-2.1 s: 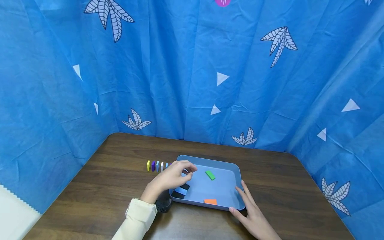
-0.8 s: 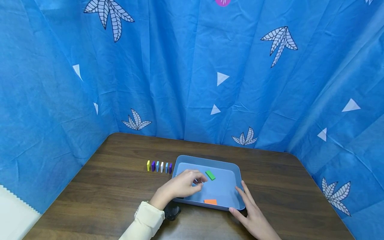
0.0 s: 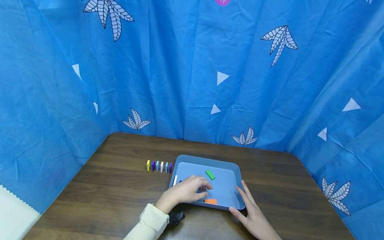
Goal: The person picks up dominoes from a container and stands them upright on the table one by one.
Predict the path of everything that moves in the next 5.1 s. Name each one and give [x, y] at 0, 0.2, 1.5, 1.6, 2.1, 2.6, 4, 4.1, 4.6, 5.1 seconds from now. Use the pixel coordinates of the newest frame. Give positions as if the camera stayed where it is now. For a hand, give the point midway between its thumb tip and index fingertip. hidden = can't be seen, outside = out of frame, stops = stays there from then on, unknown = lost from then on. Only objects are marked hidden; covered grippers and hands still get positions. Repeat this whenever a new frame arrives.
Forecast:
orange domino: [211, 201] [211, 201] [212, 201] [212, 202] [211, 199] [209, 196] [204, 186] [203, 184] [194, 175] [185, 169]
left hand: [210, 195] [211, 197] [210, 202] [210, 202] [211, 201] [210, 200] [206, 189] [204, 188] [195, 178] [185, 173]

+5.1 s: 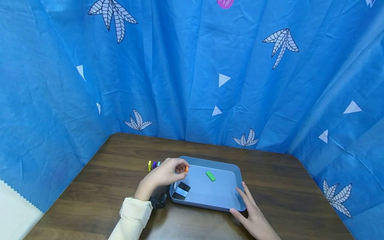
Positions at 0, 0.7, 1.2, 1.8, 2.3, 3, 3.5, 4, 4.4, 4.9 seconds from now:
orange domino: [187, 170] [174, 167] [170, 172] [170, 177] stops
left hand: [186, 174] [173, 170] [169, 174] [167, 180] [168, 179] [169, 176] [175, 173] [185, 178] [188, 181] [190, 185]

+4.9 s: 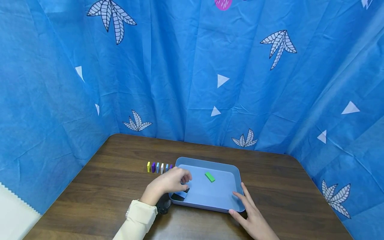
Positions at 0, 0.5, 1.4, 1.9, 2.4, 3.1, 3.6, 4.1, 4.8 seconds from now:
black domino: [187, 190] [187, 189] [186, 188] [187, 186] [188, 186] [189, 185] [188, 181] [185, 177] [180, 173]
left hand: [188, 186] [189, 189] [189, 189] [190, 188] [191, 189] [193, 189] [191, 184] [187, 180] [181, 175]

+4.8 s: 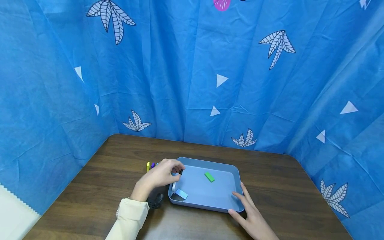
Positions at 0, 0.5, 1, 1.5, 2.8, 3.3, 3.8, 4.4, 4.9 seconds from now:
black domino: [180, 172] [174, 169] [168, 165] [164, 168] [164, 175] stops
left hand: [181, 174] [175, 171] [168, 168] [163, 171] [162, 176] [163, 174] [167, 171] [178, 175] [181, 178]

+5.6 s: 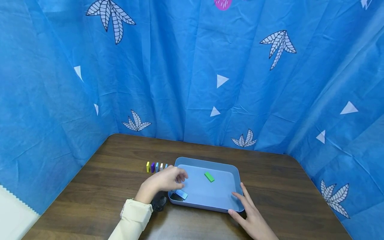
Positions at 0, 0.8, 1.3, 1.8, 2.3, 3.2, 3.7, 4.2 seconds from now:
black domino: [177, 197] [177, 197] [177, 197] [176, 198] [179, 198] [184, 196] [187, 193] [188, 191]
left hand: [185, 184] [186, 191] [187, 194] [186, 196] [187, 194] [192, 193] stops

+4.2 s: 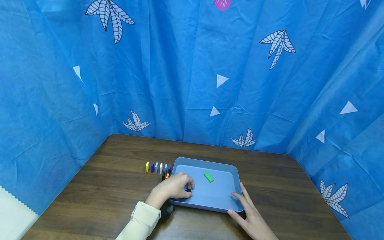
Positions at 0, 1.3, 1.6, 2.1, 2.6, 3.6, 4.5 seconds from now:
black domino: [188, 191] [189, 186] [189, 184] [187, 184] [184, 181] [178, 174] [170, 169]
left hand: [192, 195] [193, 188] [192, 187] [190, 184] [186, 180] [179, 173] [171, 169]

